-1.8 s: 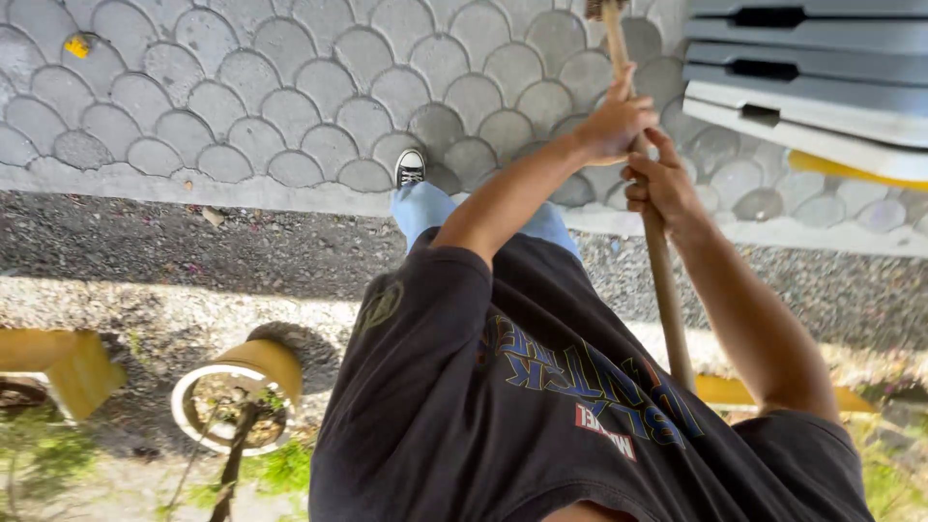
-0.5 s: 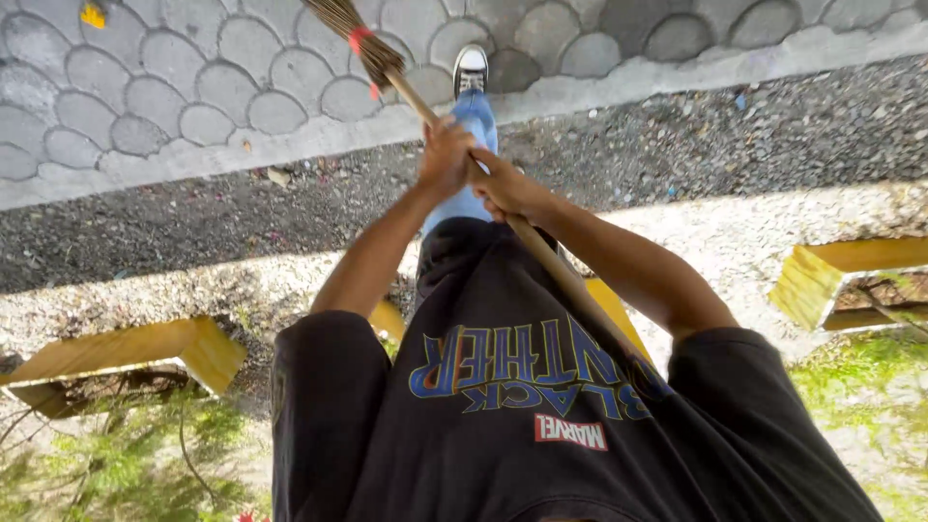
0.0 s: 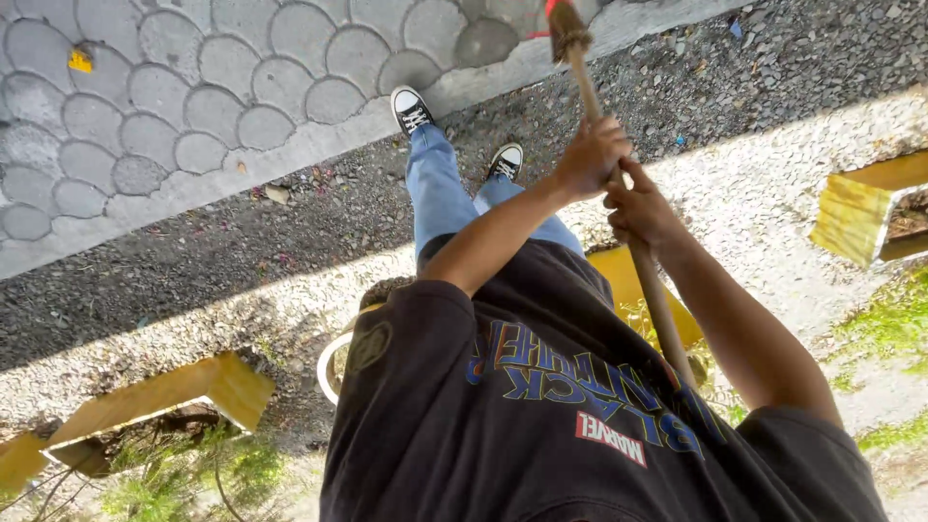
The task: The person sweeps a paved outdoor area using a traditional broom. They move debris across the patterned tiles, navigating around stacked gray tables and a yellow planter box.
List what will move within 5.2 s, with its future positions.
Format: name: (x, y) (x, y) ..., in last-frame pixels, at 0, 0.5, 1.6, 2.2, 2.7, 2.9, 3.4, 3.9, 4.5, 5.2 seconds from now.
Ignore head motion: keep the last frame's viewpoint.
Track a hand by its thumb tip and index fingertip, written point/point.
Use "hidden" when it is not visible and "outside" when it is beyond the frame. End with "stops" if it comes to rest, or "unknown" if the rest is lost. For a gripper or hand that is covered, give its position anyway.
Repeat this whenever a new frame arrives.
stick broom with wooden handle and red tie: (606, 152) (529, 167) (449, 117) (386, 7) (380, 52) (324, 18) outside outside outside outside
left hand: (632, 157)/(620, 162) (565, 175)/(546, 177) (474, 121)/(468, 120) outside/(412, 0) (408, 74)/(407, 51) outside/(337, 16) outside outside outside outside
right hand: (615, 183)/(621, 155) (546, 204)/(551, 172) (458, 143)/(459, 119) (390, 53)/outside (381, 69)/(386, 29) (331, 38)/outside outside outside outside outside

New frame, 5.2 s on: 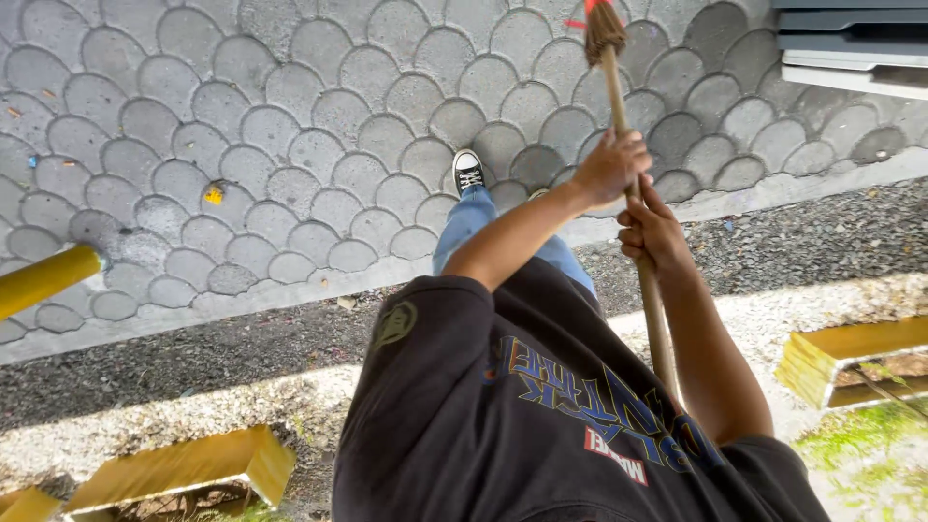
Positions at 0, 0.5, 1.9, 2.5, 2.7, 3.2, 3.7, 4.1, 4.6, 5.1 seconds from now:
stick broom with wooden handle and red tie: (629, 167) (429, 170) (695, 40) (496, 30) (610, 36) (506, 13) outside outside outside outside
left hand: (645, 172)/(641, 170) (444, 163)/(433, 167) (709, 51)/(702, 45) (538, 35)/(519, 39) (637, 45)/(624, 42) (528, 39)/(522, 23) (696, 27)/(704, 3) outside outside outside
right hand: (635, 197)/(646, 170) (436, 187)/(433, 167) (712, 58)/(715, 35) (528, 56)/(527, 34) (625, 56)/(634, 31) (526, 38)/(527, 18) (700, 21)/(712, 8) outside outside outside

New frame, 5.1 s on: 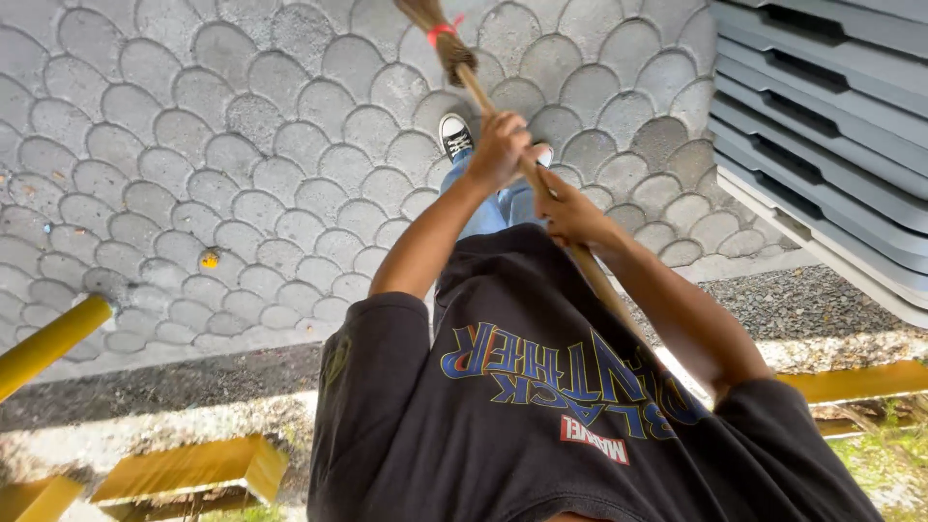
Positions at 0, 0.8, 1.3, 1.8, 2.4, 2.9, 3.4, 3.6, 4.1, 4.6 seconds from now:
stick broom with wooden handle and red tie: (515, 148) (507, 135) (499, 129) (575, 39) (521, 6) outside outside outside (421, 5) outside
left hand: (548, 150)/(526, 149) (539, 121)/(521, 132) (526, 138)/(523, 137) (612, 46)/(601, 50) (558, 4)/(538, 11) outside outside/(521, 2) outside outside/(441, 3) outside
right hand: (541, 193)/(543, 162) (520, 181)/(522, 151) (512, 182)/(516, 143) (594, 108)/(601, 67) (569, 52)/(556, 19) (638, 22)/outside (528, 46)/(532, 24) (575, 18)/outside (438, 39)/(444, 3) outside

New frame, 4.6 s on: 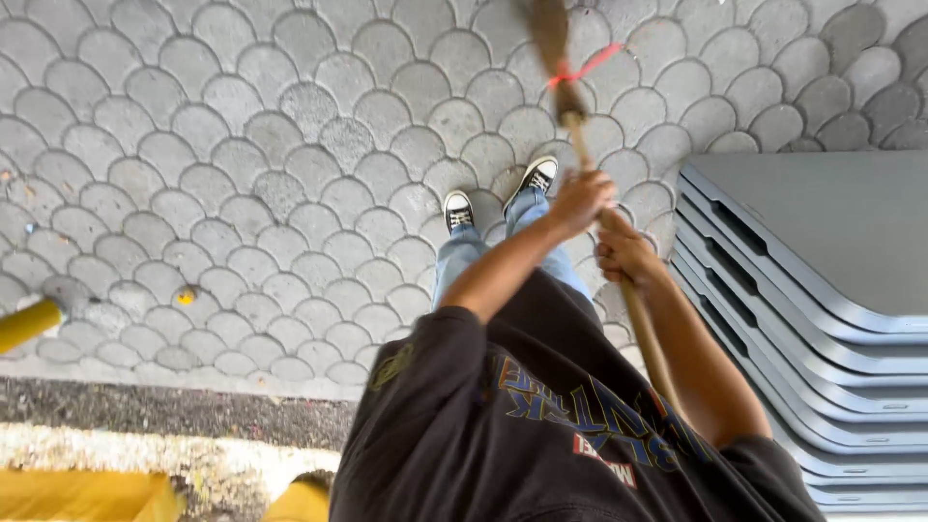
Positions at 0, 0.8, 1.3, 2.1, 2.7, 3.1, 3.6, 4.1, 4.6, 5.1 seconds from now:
stick broom with wooden handle and red tie: (599, 203) (711, 216) (635, 222) (626, 267) (564, 218) (370, 169) outside outside outside outside
left hand: (613, 200)/(610, 196) (732, 223)/(719, 222) (650, 231)/(646, 225) (637, 272)/(635, 267) (572, 209)/(574, 203) (403, 133)/(389, 147) outside outside outside outside
right hand: (603, 232)/(605, 207) (710, 249)/(723, 229) (644, 272)/(654, 246) (619, 315)/(637, 288) (589, 290)/(570, 240) (454, 166)/(390, 161) outside outside outside outside

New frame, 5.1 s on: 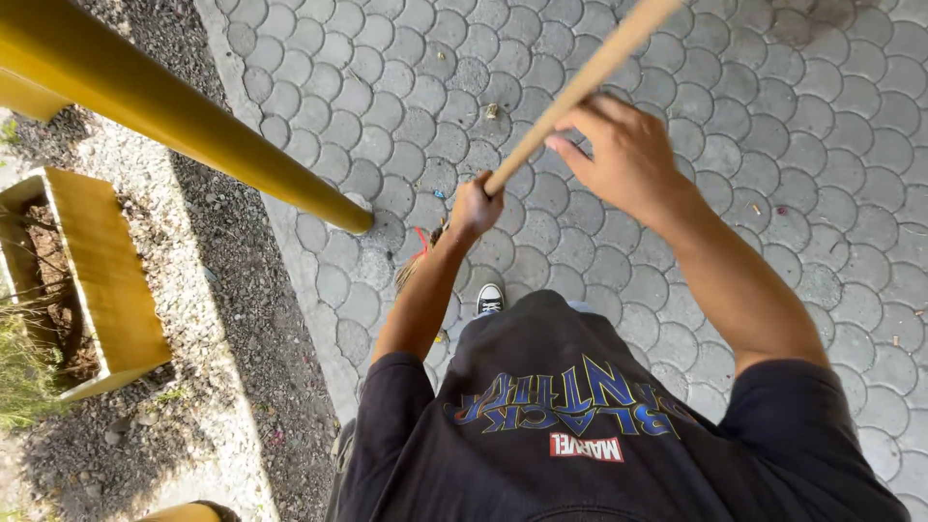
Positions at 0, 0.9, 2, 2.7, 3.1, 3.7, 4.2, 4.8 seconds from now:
stick broom with wooden handle and red tie: (500, 177) (604, 319) outside outside outside outside outside outside
left hand: (496, 191)/(493, 193) (631, 348)/(621, 344) outside outside outside outside outside outside
right hand: (554, 144)/(564, 135) (623, 339)/(644, 343) outside outside outside outside outside outside

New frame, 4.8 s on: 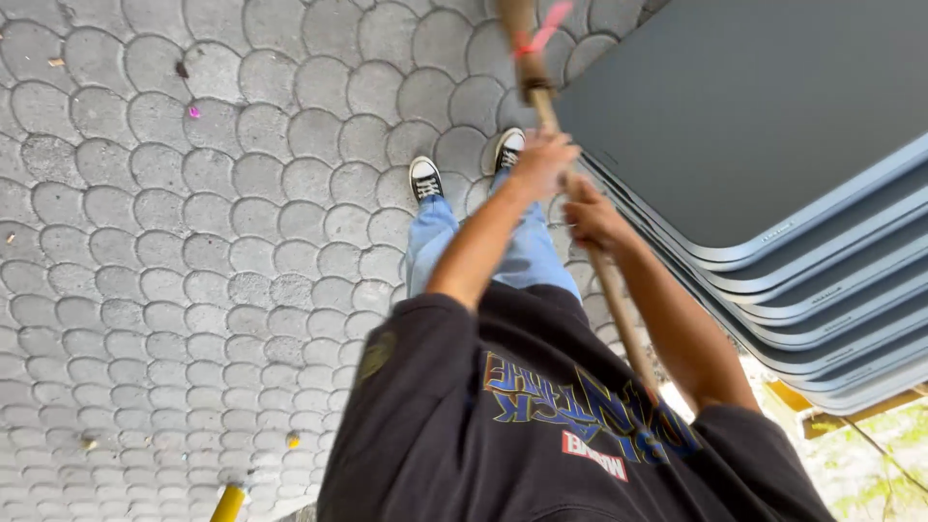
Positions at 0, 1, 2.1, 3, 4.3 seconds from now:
stick broom with wooden handle and red tie: (563, 167) (510, 178) (504, 138) (492, 98) (484, 86)
left hand: (569, 172)/(575, 156) (529, 169)/(516, 166) (526, 126)/(514, 119) (504, 76)/(494, 73) (497, 82)/(487, 80)
right hand: (567, 204)/(575, 174) (533, 204)/(530, 174) (500, 190)/(513, 150) (482, 134)/(490, 96) (517, 111)/(508, 82)

